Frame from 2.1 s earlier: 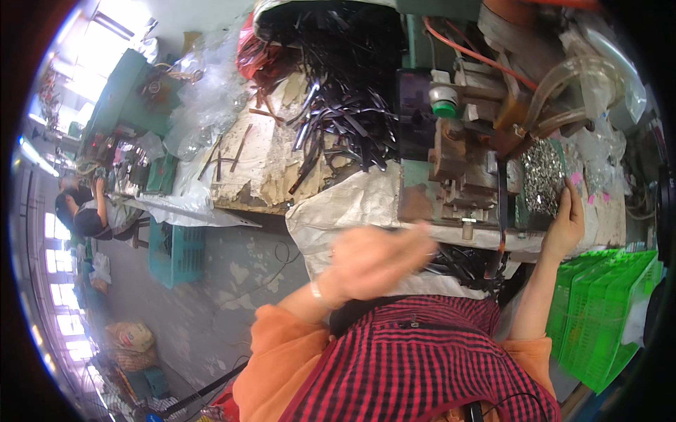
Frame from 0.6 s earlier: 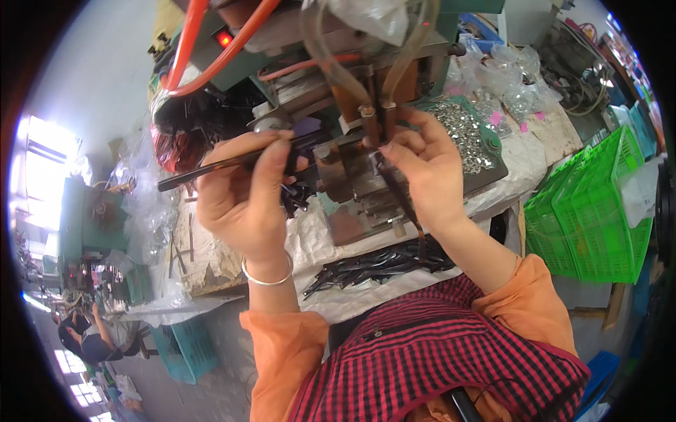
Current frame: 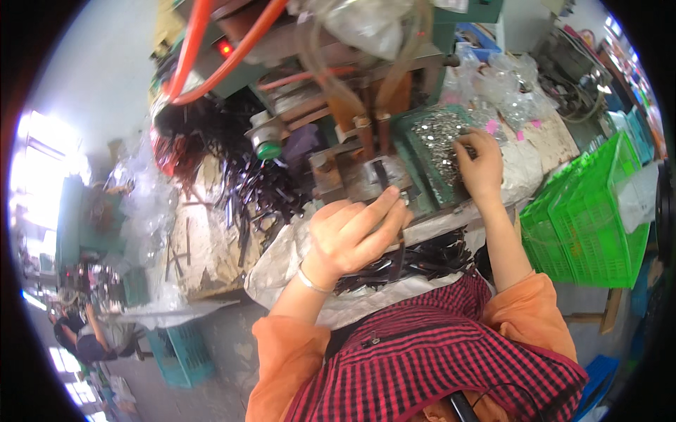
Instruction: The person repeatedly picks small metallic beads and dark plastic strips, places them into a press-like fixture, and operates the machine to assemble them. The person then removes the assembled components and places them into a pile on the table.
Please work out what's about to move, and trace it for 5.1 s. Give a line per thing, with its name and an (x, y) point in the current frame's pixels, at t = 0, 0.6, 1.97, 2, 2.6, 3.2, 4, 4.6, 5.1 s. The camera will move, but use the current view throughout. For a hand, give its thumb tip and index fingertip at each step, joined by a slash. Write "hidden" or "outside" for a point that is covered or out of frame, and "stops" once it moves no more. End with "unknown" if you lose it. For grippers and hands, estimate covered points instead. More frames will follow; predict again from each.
dark plastic strip: (395, 216) (393, 219) (393, 197) (392, 197) hidden hidden hidden hidden hidden
dark plastic strip: hidden hidden (245, 182) (247, 171) (396, 217) (397, 221) (397, 221) (397, 221) hidden
dark plastic strip: hidden hidden hidden hidden hidden hidden hidden (236, 211) (232, 197)
left hand: (399, 212)/(400, 208) (249, 284)/(238, 275) (258, 177)/(258, 169) (259, 167)/(258, 159) (401, 217)/(403, 213) (277, 271)/(273, 261) (267, 214)/(263, 211) (266, 211)/(254, 190) (259, 192)/(251, 179)
right hand: (457, 148)/(461, 144) (476, 140)/(470, 131) (382, 160)/(390, 128) (381, 160)/(388, 127) (455, 149)/(460, 144) (458, 149)/(462, 145) (467, 140)/(467, 135) (465, 143)/(462, 135) (420, 138)/(418, 130)

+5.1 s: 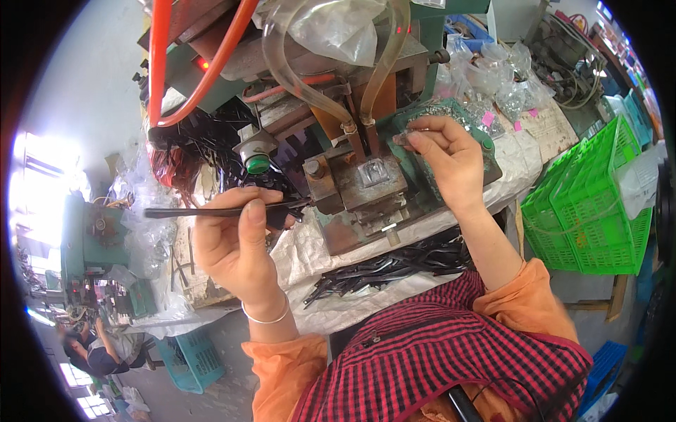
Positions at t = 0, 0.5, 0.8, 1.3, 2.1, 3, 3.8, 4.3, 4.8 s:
dark plastic strip: (227, 211) (245, 174) (233, 182) (394, 218) (400, 217) (400, 217) hidden hidden hidden
dark plastic strip: hidden hidden hidden hidden hidden hidden (376, 217) (395, 220) (397, 218)
left hand: (254, 205)/(245, 192) (250, 160)/(249, 153) (260, 167)/(255, 160) (385, 209)/(395, 202) (260, 256)/(256, 252) (264, 193)/(263, 184) (379, 227)/(377, 219) (406, 236)/(405, 231) (337, 274)/(336, 266)
right hand: (415, 137)/(413, 129) (380, 161)/(374, 135) (374, 163)/(365, 125) (455, 151)/(462, 145) (480, 128)/(474, 125) (402, 152)/(397, 127) (434, 158)/(434, 135) (454, 142)/(459, 136) (457, 139)/(455, 131)

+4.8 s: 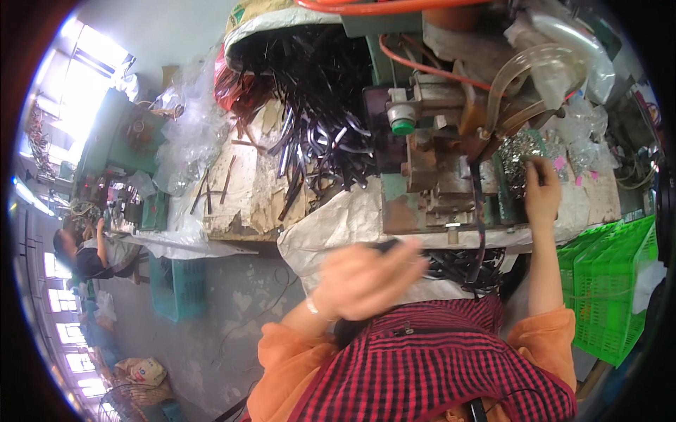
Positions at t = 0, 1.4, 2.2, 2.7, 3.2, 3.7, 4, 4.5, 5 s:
dark plastic strip: hidden (342, 156) (479, 218) (478, 220) (478, 220) (478, 220) (478, 220) hidden hidden
dark plastic strip: hidden hidden hidden hidden hidden (298, 153) (346, 158) (391, 177) (475, 217)
left hand: (399, 254)/(406, 245) (371, 136)/(365, 131) (472, 219)/(478, 213) (328, 215)/(333, 205) (336, 153)/(339, 145) (312, 149)/(312, 151) (334, 139)/(343, 139) (431, 171)/(422, 168) (481, 225)/(483, 220)
right hand: (528, 167)/(529, 159) (475, 156)/(485, 131) (519, 171)/(523, 165) (523, 172)/(530, 166) (539, 171)/(539, 167) (516, 155)/(513, 147) (480, 159)/(483, 131) (477, 179)/(484, 124) (526, 176)/(530, 172)

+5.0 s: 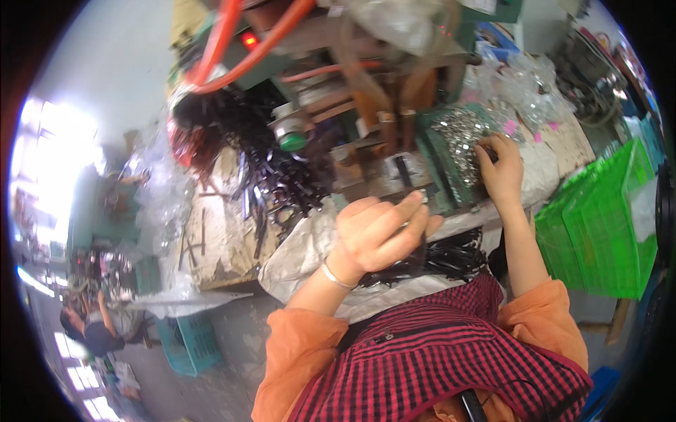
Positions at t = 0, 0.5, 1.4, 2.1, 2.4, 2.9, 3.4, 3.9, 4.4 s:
dark plastic strip: hidden hidden (239, 208) (272, 176) (415, 212) (422, 211) (420, 218) stops
dark plastic strip: hidden hidden hidden hidden hidden hidden (256, 219) (260, 216) (252, 195)
left hand: (430, 216)/(425, 212) (361, 256)/(364, 246) (242, 213)/(244, 204) (313, 159)/(304, 154) (420, 215)/(423, 210) (429, 220)/(426, 210) (252, 222)/(250, 217) (263, 221)/(259, 220) (280, 193)/(279, 190)
right hand: (478, 153)/(482, 147) (481, 142)/(481, 133) (470, 163)/(462, 151) (407, 159)/(411, 118) (473, 156)/(476, 146) (489, 139)/(488, 133) (474, 129)/(472, 121) (501, 169)/(501, 159) (415, 154)/(423, 132)

